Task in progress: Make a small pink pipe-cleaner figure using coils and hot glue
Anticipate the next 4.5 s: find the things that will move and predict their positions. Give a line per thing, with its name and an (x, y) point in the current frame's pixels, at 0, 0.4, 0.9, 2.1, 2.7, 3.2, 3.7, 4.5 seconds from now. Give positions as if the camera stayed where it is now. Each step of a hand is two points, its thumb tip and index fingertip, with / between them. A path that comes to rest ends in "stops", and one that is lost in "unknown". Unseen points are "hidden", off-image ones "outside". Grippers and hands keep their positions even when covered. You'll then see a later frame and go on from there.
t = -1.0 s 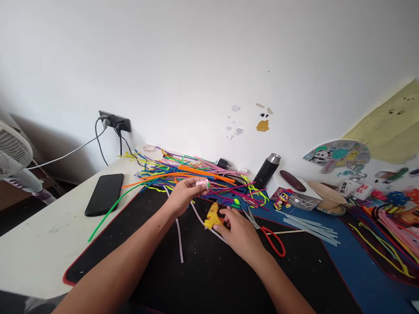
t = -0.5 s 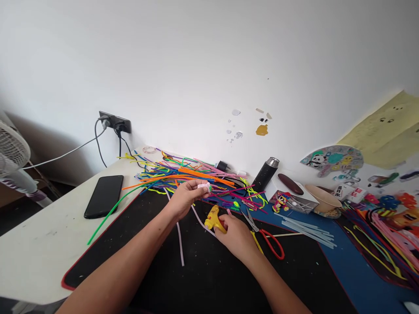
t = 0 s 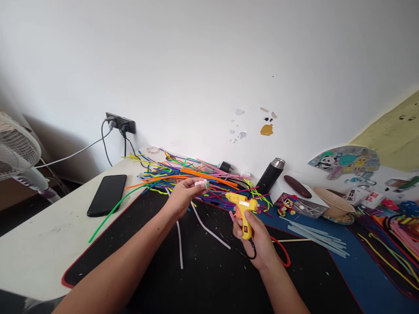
yellow hot glue gun: (244, 210) (235, 193) (236, 202) stops
pink pipe-cleaner coil with green tip: (202, 184) (201, 184) (205, 187) (207, 190) stops
left hand: (208, 184)/(206, 183) (208, 185)/(205, 183) (211, 187)/(208, 185) (215, 191)/(212, 187) stops
right hand: (246, 208)/(239, 216) (234, 192)/(226, 197) (233, 201)/(226, 209) (228, 203)/(229, 227) (228, 203)/(230, 225) (228, 203)/(231, 227) (229, 202)/(228, 219) (228, 204)/(231, 226)

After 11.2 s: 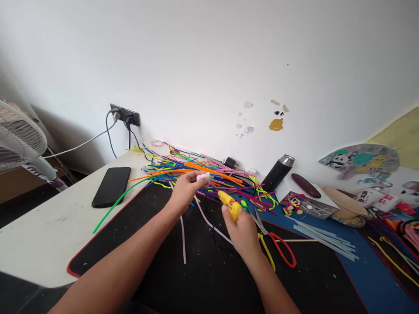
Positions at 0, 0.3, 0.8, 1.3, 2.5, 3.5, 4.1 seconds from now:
yellow hot glue gun: hidden (227, 216) (209, 229) stops
pink pipe-cleaner coil with green tip: (204, 178) (207, 181) (210, 183) (217, 192) (221, 197) stops
left hand: (211, 177)/(209, 176) (214, 180)/(212, 179) (217, 184)/(215, 182) (224, 194)/(221, 192) (227, 195)/(223, 199) (228, 199)/(225, 200) (228, 199)/(224, 194)

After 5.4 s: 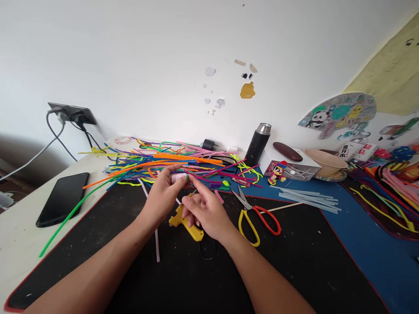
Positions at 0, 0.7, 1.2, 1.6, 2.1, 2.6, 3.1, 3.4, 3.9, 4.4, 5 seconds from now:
pink pipe-cleaner coil with green tip: (180, 178) (180, 178) (179, 177) (178, 177) (176, 176) (178, 177) (178, 176) (178, 177) (179, 176) (185, 182) (190, 186)
left hand: (189, 174)/(185, 166) (190, 173)/(185, 166) (190, 173)/(184, 166) (188, 172)/(183, 165) (186, 172)/(182, 164) (188, 172)/(184, 165) (186, 172)/(182, 165) (187, 172)/(183, 165) (188, 173)/(185, 166) (192, 179)/(192, 171) (197, 184)/(197, 178)
right hand: (182, 197)/(188, 175) (177, 206)/(185, 178) (179, 203)/(187, 177) (181, 199)/(187, 176) (179, 203)/(185, 178) (177, 207)/(185, 178) (179, 204)/(186, 177) (177, 207)/(185, 178) (186, 196)/(188, 176) (193, 193)/(196, 174) (195, 193)/(193, 187)

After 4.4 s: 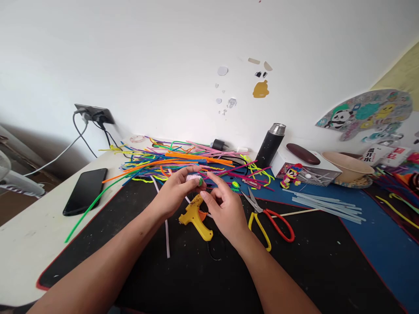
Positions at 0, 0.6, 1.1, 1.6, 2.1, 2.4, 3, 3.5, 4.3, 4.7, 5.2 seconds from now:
pink pipe-cleaner coil with green tip: (195, 181) (200, 185) stops
left hand: (203, 178)/(202, 171) (207, 184)/(208, 177) (208, 184)/(208, 177) (208, 184)/(208, 178) (208, 184)/(208, 178) (208, 185)/(208, 177) (208, 185)/(208, 176) (208, 186)/(207, 177) (208, 188)/(207, 178) (206, 192)/(208, 178) (208, 192)/(208, 178)
right hand: (203, 192)/(206, 173) (205, 193)/(202, 187) (205, 191)/(204, 185) (206, 192)/(204, 186) (205, 192)/(204, 186) (206, 192)/(205, 184) (204, 193)/(203, 184) (203, 194)/(202, 179) (201, 196)/(199, 179) (203, 198)/(197, 184) (202, 197)/(196, 184)

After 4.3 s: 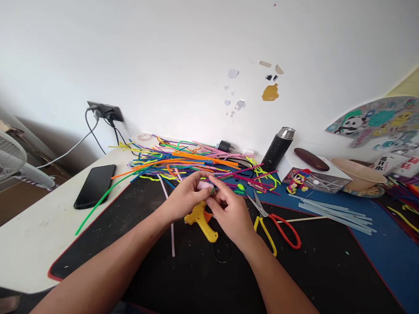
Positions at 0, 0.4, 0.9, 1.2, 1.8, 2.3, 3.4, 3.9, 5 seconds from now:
right hand: (209, 197)/(206, 180) (210, 199)/(204, 185) (209, 198)/(203, 184) (209, 196)/(207, 181) (211, 195)/(208, 186) (211, 195)/(208, 186) (211, 196)/(207, 186) stops

